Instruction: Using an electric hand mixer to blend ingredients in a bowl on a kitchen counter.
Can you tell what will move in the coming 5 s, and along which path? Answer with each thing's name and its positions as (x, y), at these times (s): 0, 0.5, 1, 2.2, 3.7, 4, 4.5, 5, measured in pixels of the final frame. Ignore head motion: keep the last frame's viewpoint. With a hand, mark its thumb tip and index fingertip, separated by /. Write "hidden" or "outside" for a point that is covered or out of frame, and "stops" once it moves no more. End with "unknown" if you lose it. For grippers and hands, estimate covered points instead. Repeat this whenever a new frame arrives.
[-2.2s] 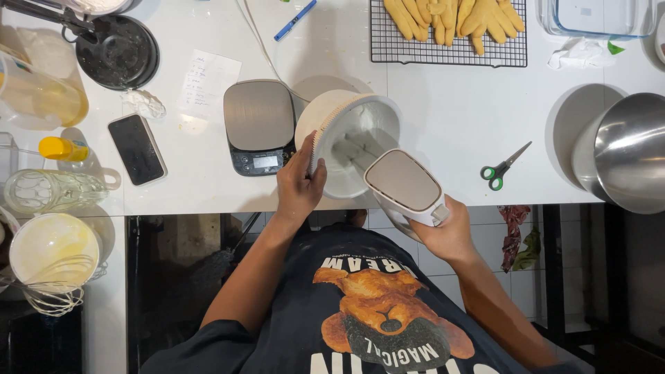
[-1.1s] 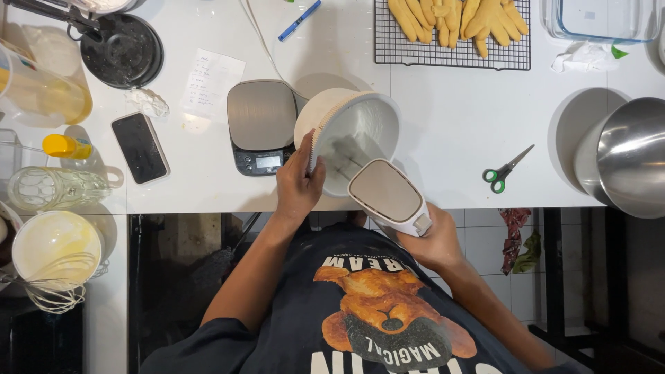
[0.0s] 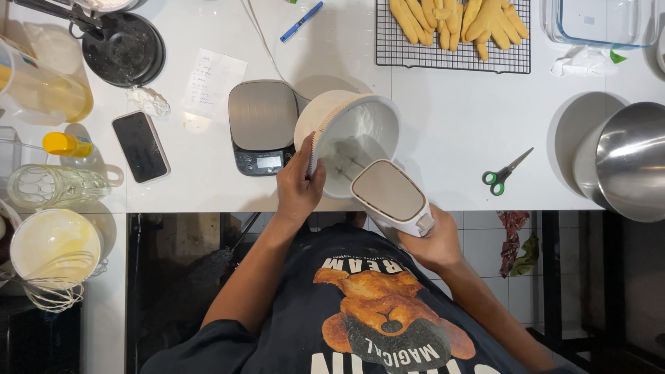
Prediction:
white electric hand mixer: (391, 196) (405, 174) (382, 186) (401, 169) (377, 186) (399, 155) (379, 185) (394, 180)
left hand: (317, 162)/(311, 138) (313, 162)/(305, 139) (312, 160)/(304, 136) (308, 160)/(300, 137) (311, 160)/(302, 135) (305, 158)/(297, 135) (313, 159)/(305, 135) (308, 157)/(300, 135)
right hand: (411, 219)/(413, 211) (415, 202)/(417, 195) (393, 211)/(395, 205) (409, 194)/(414, 185) (389, 213)/(388, 205) (405, 177)/(407, 178) (389, 213)/(390, 203) (408, 207)/(413, 207)

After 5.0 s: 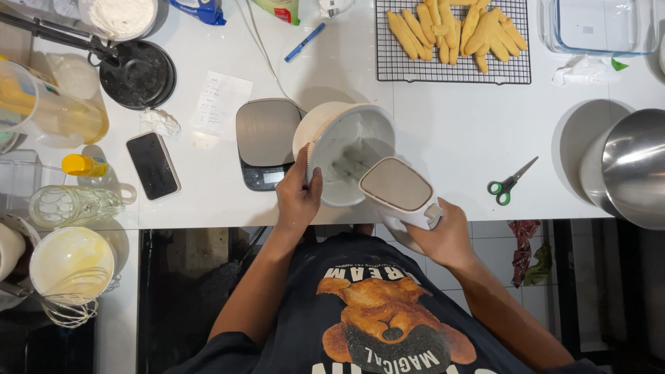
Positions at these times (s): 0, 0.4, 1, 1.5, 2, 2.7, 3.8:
white electric hand mixer: (398, 192) (382, 182) (380, 185) (397, 197) (383, 204) (403, 193) (378, 181)
right hand: (412, 219)/(417, 218) (396, 210)/(397, 208) (396, 213)/(396, 209) (410, 226)/(416, 220) (395, 230)/(401, 227) (416, 213)/(416, 211) (393, 210)/(388, 196)

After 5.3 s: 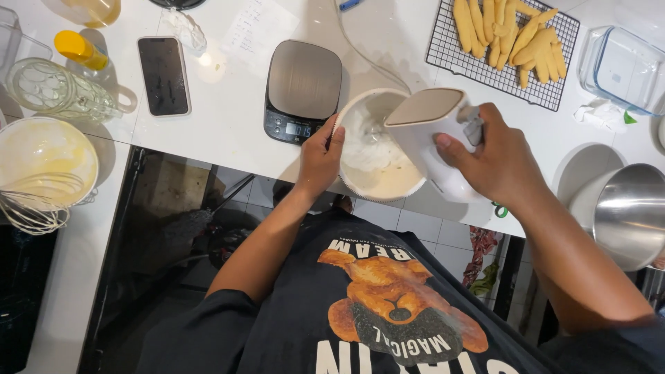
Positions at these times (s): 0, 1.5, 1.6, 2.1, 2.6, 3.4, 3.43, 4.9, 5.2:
white electric hand mixer: (436, 140) (437, 136) (413, 132) (415, 132) (426, 143) (442, 178) (435, 180) (445, 170) (412, 145)
right hand: (435, 138)/(469, 135) (435, 134)/(463, 127) (416, 129)/(440, 130) (417, 137)/(436, 113) (423, 154)/(445, 127) (439, 178)/(453, 164) (431, 179)/(449, 164) (440, 163)/(471, 163) (404, 144)/(434, 138)

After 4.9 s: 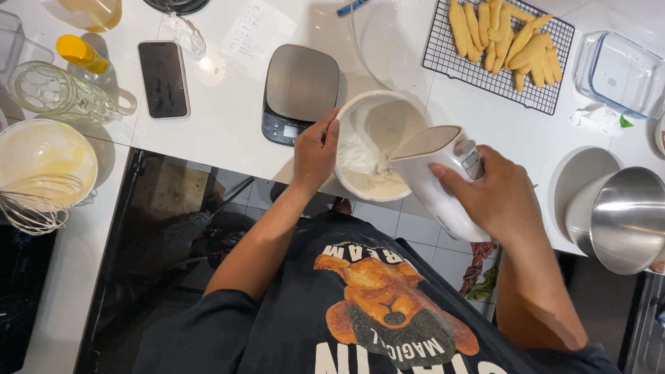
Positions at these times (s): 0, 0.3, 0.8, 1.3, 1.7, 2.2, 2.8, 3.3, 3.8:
white electric hand mixer: (439, 173) (407, 149) (414, 147) (424, 147) (398, 132) (447, 165) (396, 130) (404, 163) (404, 146)
right hand: (434, 166)/(465, 167) (399, 147)/(428, 142) (404, 160)/(438, 139) (418, 165)/(447, 136) (387, 143)/(419, 127) (436, 166)/(474, 159) (382, 124)/(422, 134) (395, 175)/(423, 163) (397, 161)/(423, 147)

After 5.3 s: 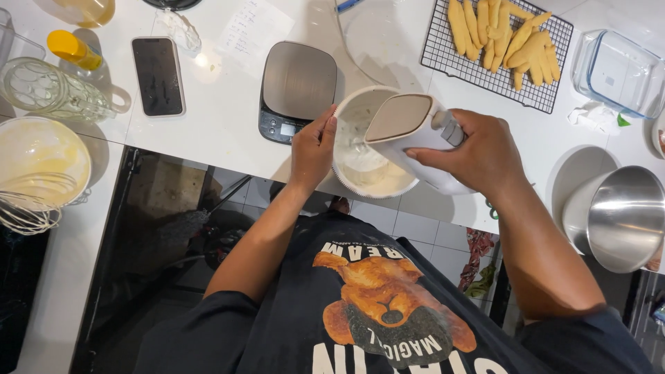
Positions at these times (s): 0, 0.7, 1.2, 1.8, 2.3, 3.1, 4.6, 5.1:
white electric hand mixer: (415, 139) (439, 158) (439, 148) (439, 154) (438, 138) (444, 147) (440, 158) (438, 150)
left hand: (334, 119)/(334, 108) (333, 120)/(333, 109) (333, 119)/(333, 108) (334, 120)/(335, 107) (338, 119)/(336, 107) (334, 120)/(335, 106) (337, 119)/(340, 122) (338, 119)/(342, 124)
right hand: (411, 156)/(434, 129) (429, 168)/(459, 156) (430, 155)/(463, 151) (429, 160)/(451, 156) (432, 136)/(467, 144) (433, 139)/(478, 158) (434, 158)/(472, 155) (430, 160)/(464, 150)

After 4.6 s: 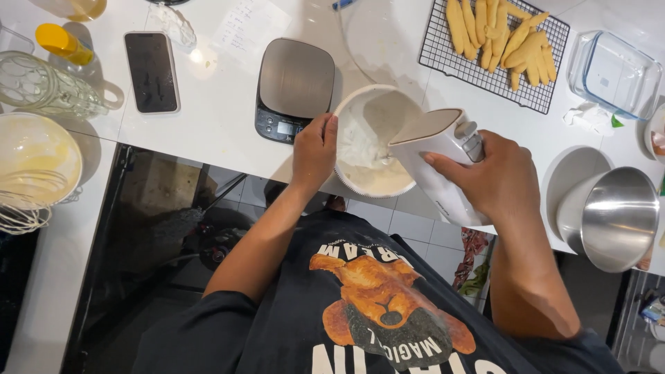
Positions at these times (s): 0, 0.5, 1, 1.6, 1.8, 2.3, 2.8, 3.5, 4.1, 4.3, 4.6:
white electric hand mixer: (439, 159) (437, 151) (430, 149) (420, 168) (413, 134) (401, 138) (400, 154) (431, 135) (410, 149) (418, 162) (425, 128)
right hand: (433, 158)/(471, 156) (429, 161)/(463, 151) (421, 163)/(454, 163) (409, 176)/(442, 175) (401, 144)/(438, 147) (390, 151)/(426, 155) (386, 162)/(420, 166) (424, 143)/(458, 150) (405, 159)/(439, 159) (413, 175)/(438, 164) (417, 137)/(450, 132)

